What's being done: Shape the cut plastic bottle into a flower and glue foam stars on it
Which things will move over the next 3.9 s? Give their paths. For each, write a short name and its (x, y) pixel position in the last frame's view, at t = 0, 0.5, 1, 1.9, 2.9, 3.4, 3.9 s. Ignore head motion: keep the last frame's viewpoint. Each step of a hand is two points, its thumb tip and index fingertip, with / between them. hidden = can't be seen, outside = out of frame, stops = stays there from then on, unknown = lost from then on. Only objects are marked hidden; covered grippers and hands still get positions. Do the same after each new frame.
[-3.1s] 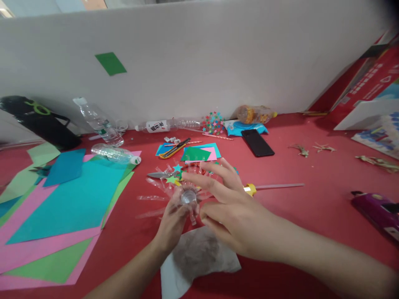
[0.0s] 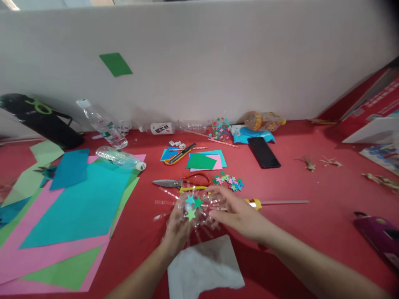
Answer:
clear plastic bottle flower: (194, 208) (185, 205) (194, 221) (196, 218) stops
dark blue foam star: hidden hidden hidden hidden (234, 181) (221, 189) (217, 203)
left hand: (194, 212)/(190, 201) (190, 217)/(185, 182) (177, 246)/(178, 198) (158, 202)/(155, 193) (199, 185)/(197, 181) (218, 192)/(216, 199) (219, 202)/(212, 208)
right hand: (209, 212)/(205, 193) (208, 195)/(203, 181) (205, 200)/(205, 191) (241, 182)/(240, 179) (233, 181)/(234, 174) (225, 188)/(225, 196) (219, 198)/(220, 204)

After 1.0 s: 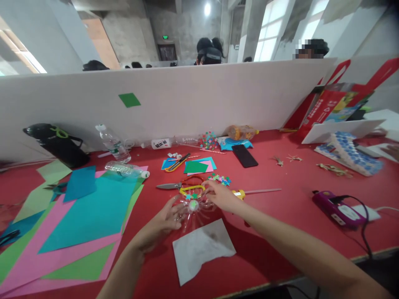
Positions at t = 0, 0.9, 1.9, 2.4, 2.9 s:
dark blue foam star: hidden hidden (224, 180) (209, 175) (207, 179)
left hand: (182, 223)/(180, 194) (167, 190)/(162, 188) (194, 173)/(194, 173) (208, 176)/(207, 182) (207, 177)/(203, 182)
right hand: (201, 193)/(201, 188) (226, 176)/(227, 175) (223, 179)/(224, 174) (212, 173)/(213, 179) (207, 176)/(209, 183)

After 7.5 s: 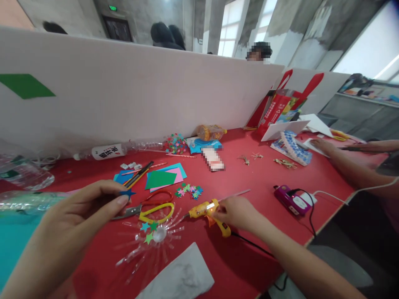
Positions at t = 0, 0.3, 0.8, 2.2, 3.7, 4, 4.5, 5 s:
dark blue foam star: hidden (130, 196) (140, 197) (132, 193) (133, 191) (129, 191) (137, 207) (145, 237)
yellow hot glue gun: (209, 211) (207, 210) (196, 161) (197, 196) (196, 196) (202, 180) (199, 191) (195, 211)
right hand: (214, 207)/(216, 205) (214, 214)/(218, 214) (179, 182)/(177, 183) (166, 209)/(153, 197) (166, 211)/(163, 207) (178, 192)/(183, 188) (193, 202)/(195, 199) (197, 216)/(201, 210)

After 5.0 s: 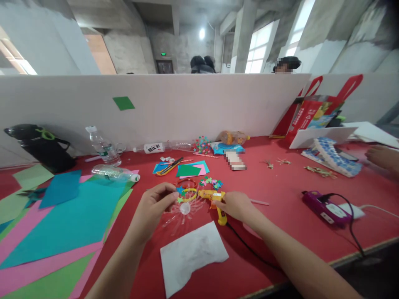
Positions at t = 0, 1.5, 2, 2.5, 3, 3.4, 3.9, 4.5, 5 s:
dark blue foam star: (180, 190) (191, 194) (189, 202) (191, 204) (190, 203) (190, 203) (190, 201) stops
left hand: (179, 193)/(176, 196) (181, 198)/(184, 197) (182, 209)/(185, 199) (184, 206)/(189, 201) (184, 206)/(188, 202) (186, 206)/(190, 202) (185, 203)/(190, 202) (183, 202)/(188, 201) (185, 202)/(189, 204)
right hand: (217, 200)/(221, 197) (196, 192)/(197, 194) (194, 198)/(195, 202) (193, 196)/(196, 202) (193, 196)/(195, 203) (194, 197)/(196, 203) (193, 197)/(194, 203) (194, 193)/(194, 199) (194, 193)/(194, 199)

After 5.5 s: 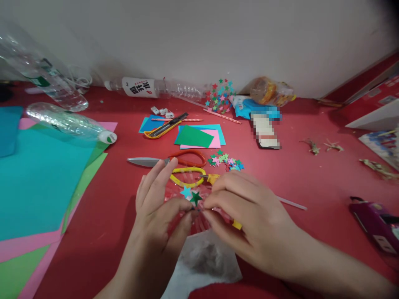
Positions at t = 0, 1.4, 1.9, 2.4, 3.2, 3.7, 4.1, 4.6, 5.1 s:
clear plastic bottle flower: (193, 202) (189, 198) (188, 198) (188, 198) (188, 196) (189, 193) (191, 197) (189, 197) (188, 195)
dark blue foam star: (194, 208) (194, 217) (193, 216) (193, 212) (194, 210) (194, 213) (197, 210) (194, 210) (192, 208)
left hand: (187, 207)/(193, 212) (183, 219)/(194, 218) (189, 216)/(194, 217) (188, 210)/(193, 215) (182, 209)/(193, 208) (180, 212)/(194, 204) (180, 214)/(189, 209) (178, 211)/(184, 208) (177, 212)/(184, 210)
right hand: (209, 208)/(206, 212) (205, 221)/(204, 221) (203, 211)/(202, 217) (203, 211)/(201, 215) (199, 210)/(201, 214) (203, 208)/(202, 215) (212, 213)/(204, 211) (196, 216)/(191, 206) (199, 211)/(190, 209)

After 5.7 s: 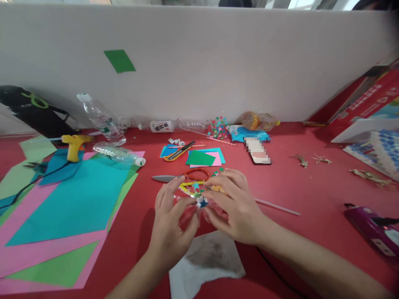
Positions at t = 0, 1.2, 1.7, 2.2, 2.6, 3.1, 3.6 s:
left hand: (193, 207)/(198, 203) (172, 189)/(174, 203) (195, 152)/(191, 152) (192, 160)/(189, 163) (188, 160)/(184, 162) stops
right hand: (210, 204)/(203, 196) (240, 166)/(241, 169) (239, 170)/(242, 173) (218, 176)/(218, 170) (227, 174)/(228, 168) (225, 176)/(226, 172) (220, 178)/(221, 174)

